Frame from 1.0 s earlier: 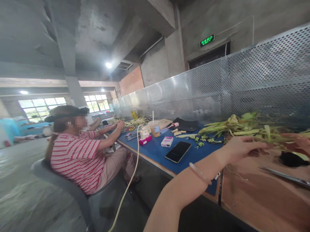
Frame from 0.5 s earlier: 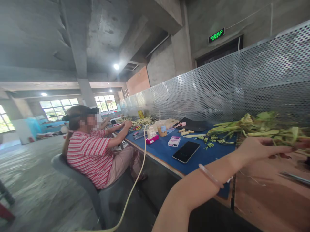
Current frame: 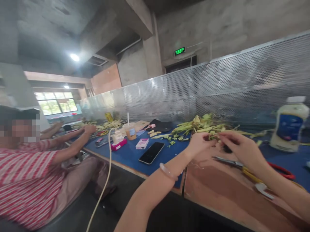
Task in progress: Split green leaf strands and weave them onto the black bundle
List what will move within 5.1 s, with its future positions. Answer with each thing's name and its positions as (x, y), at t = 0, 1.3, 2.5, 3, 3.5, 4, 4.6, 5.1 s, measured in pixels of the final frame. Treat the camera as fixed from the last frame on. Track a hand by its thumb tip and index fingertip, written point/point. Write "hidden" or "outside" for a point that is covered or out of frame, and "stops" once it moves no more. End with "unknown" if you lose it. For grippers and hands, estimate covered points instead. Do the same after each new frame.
green leafy stalk: (214, 135) (214, 137) (217, 134) (218, 136) (210, 134) (208, 132) (209, 131) (214, 135)
right hand: (222, 138)/(220, 137) (219, 139)/(221, 142) (223, 135)/(221, 133) (222, 135)/(226, 138) (218, 140)/(214, 128) (216, 144)/(215, 126) (218, 143)/(219, 124) (219, 145)/(218, 125)

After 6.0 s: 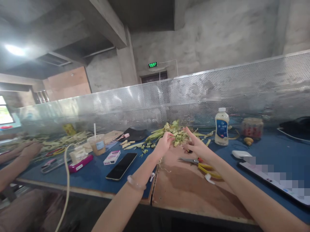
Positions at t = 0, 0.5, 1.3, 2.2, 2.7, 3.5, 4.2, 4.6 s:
left hand: (173, 139)/(174, 138) (173, 141)/(176, 140) (178, 142)/(176, 141) (181, 147)/(180, 133) (182, 148)/(183, 137) (182, 147)/(180, 132) (182, 146)/(178, 129) (181, 145)/(174, 130)
right hand: (183, 146)/(186, 128) (184, 146)/(188, 128) (182, 149)/(184, 128) (182, 145)/(181, 143) (182, 145)/(181, 141) (184, 142)/(183, 133) (189, 138)/(185, 129) (189, 138)/(185, 129)

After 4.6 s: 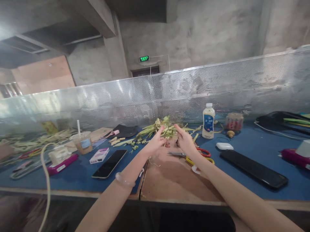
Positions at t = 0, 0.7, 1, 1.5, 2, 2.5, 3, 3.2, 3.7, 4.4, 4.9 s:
green leafy stalk: (170, 133) (171, 132) (171, 135) (172, 139) (175, 146) (176, 149) (178, 150) (178, 149) (169, 138) (170, 139) (175, 143)
left hand: (169, 140)/(164, 126) (169, 138)/(168, 128) (171, 138)/(171, 133) (172, 142)/(171, 137) (174, 145)/(175, 142) (178, 153)/(181, 150) (178, 151)/(181, 150) (177, 149)/(180, 147) (167, 138)/(169, 135) (166, 138)/(167, 135) (172, 143)/(175, 141)
right hand: (178, 133)/(174, 125) (180, 132)/(174, 125) (177, 134)/(171, 127) (175, 135)/(174, 139) (175, 135)/(174, 139) (173, 140)/(170, 143) (172, 137)/(173, 140) (172, 135)/(172, 136) (170, 140)/(171, 145) (174, 137)/(169, 133) (177, 136)/(171, 137)

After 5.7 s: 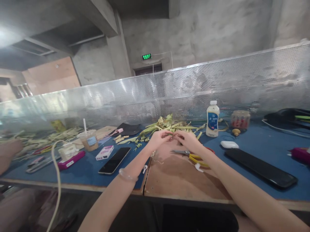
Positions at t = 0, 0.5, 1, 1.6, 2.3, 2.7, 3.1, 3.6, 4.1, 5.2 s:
left hand: (172, 137)/(173, 134) (172, 137)/(173, 134) (170, 137)/(168, 123) (170, 134)/(171, 134) (172, 138)/(171, 133) (172, 140)/(173, 131) (173, 139)/(175, 131) (172, 137)/(174, 132) (171, 137)/(172, 132) (175, 140)/(176, 129)
right hand: (176, 137)/(173, 138) (177, 137)/(172, 136) (174, 139)/(172, 130) (172, 139)/(171, 136) (174, 138)/(174, 137) (176, 137)/(175, 135) (176, 137)/(172, 134) (176, 138)/(175, 131) (175, 134)/(176, 133) (177, 132)/(180, 134)

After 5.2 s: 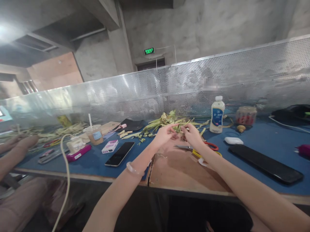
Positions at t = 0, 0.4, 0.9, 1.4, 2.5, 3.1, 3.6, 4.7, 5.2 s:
left hand: (178, 135)/(179, 124) (177, 135)/(178, 125) (177, 134)/(176, 124) (177, 134)/(176, 124) (177, 135)/(179, 130) (178, 136)/(179, 131) (178, 136)/(179, 132) (178, 136)/(177, 132) (173, 133)/(173, 131)
right hand: (181, 127)/(183, 130) (181, 127)/(183, 130) (181, 127)/(183, 130) (181, 126)/(183, 130) (179, 128)/(182, 132) (179, 129)/(181, 133) (178, 129)/(181, 133) (178, 129)/(181, 133) (193, 148)/(194, 151)

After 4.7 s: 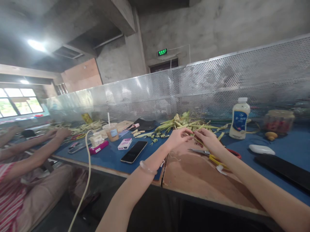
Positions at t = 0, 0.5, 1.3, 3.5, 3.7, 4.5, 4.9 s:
white wireless earbud: (220, 169) (220, 169) hidden hidden hidden (231, 165) hidden
right hand: (194, 132)/(197, 136) (211, 152)/(212, 156) (217, 164)/(211, 163) unknown

